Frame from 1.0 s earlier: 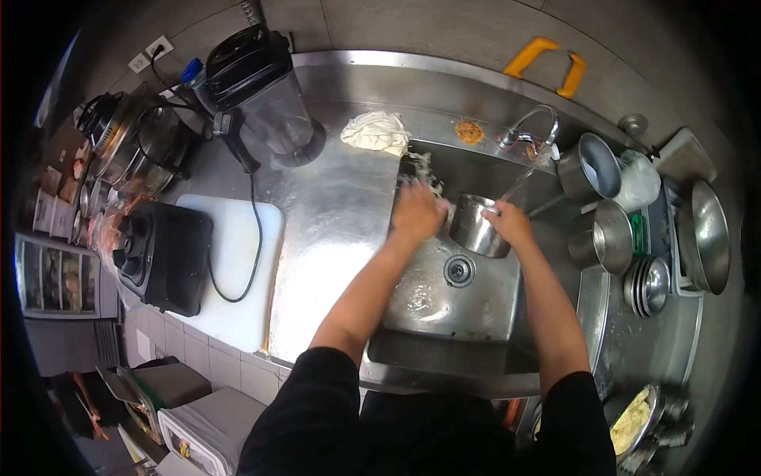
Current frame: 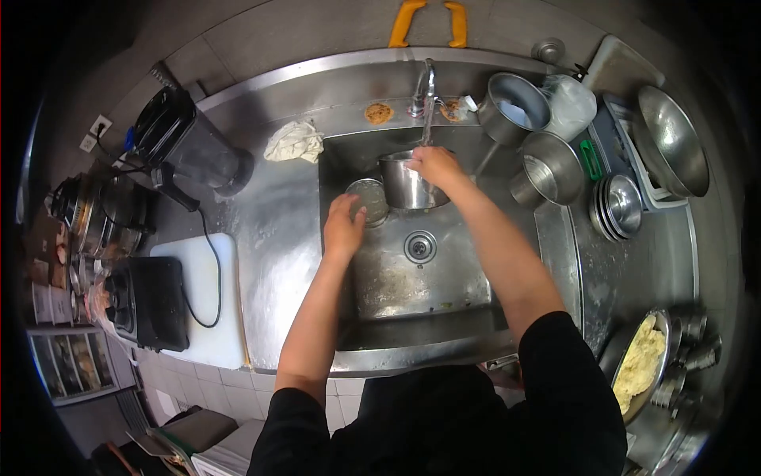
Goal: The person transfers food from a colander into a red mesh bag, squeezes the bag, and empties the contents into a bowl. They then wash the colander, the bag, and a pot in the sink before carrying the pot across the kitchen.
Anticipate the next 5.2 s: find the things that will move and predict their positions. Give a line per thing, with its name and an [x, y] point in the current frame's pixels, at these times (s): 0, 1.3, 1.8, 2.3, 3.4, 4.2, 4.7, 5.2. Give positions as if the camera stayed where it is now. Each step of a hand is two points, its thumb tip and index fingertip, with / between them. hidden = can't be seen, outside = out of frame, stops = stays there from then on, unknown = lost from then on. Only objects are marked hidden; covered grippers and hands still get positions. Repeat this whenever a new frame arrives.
stainless steel pot: [411, 181] [473, 259] [490, 228] [451, 243] [232, 472] [223, 457] outside outside
left hand: [360, 207]/[355, 195] [458, 100]/[459, 106] [416, 236]/[406, 240] [386, 336]/[380, 322] outside/[230, 466] outside/[227, 470] outside outside
right hand: [408, 164]/[416, 161] [529, 255]/[507, 259] [538, 241]/[510, 236] [502, 240]/[485, 251] [219, 455]/[229, 457] [230, 378]/[228, 368] [232, 396]/[226, 384] [211, 376]/[218, 373]

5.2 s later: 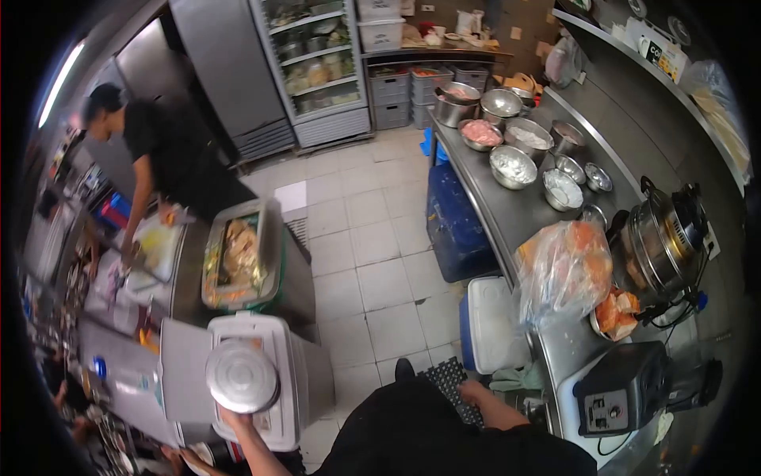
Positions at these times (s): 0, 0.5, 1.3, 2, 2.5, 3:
stainless steel pot: [243, 376] [222, 278] [272, 112] [226, 135] [186, 168] [132, 202]
left hand: [216, 383]/[224, 372] [197, 278]/[205, 271] [246, 115]/[251, 120] [213, 147]/[217, 149] [181, 174]/[183, 177] [131, 203]/[130, 209]
right hand: [456, 385]/[460, 391] [402, 248]/[407, 253] [362, 145]/[365, 149] [300, 111]/[302, 112] [241, 134]/[243, 136] [178, 166]/[180, 168]

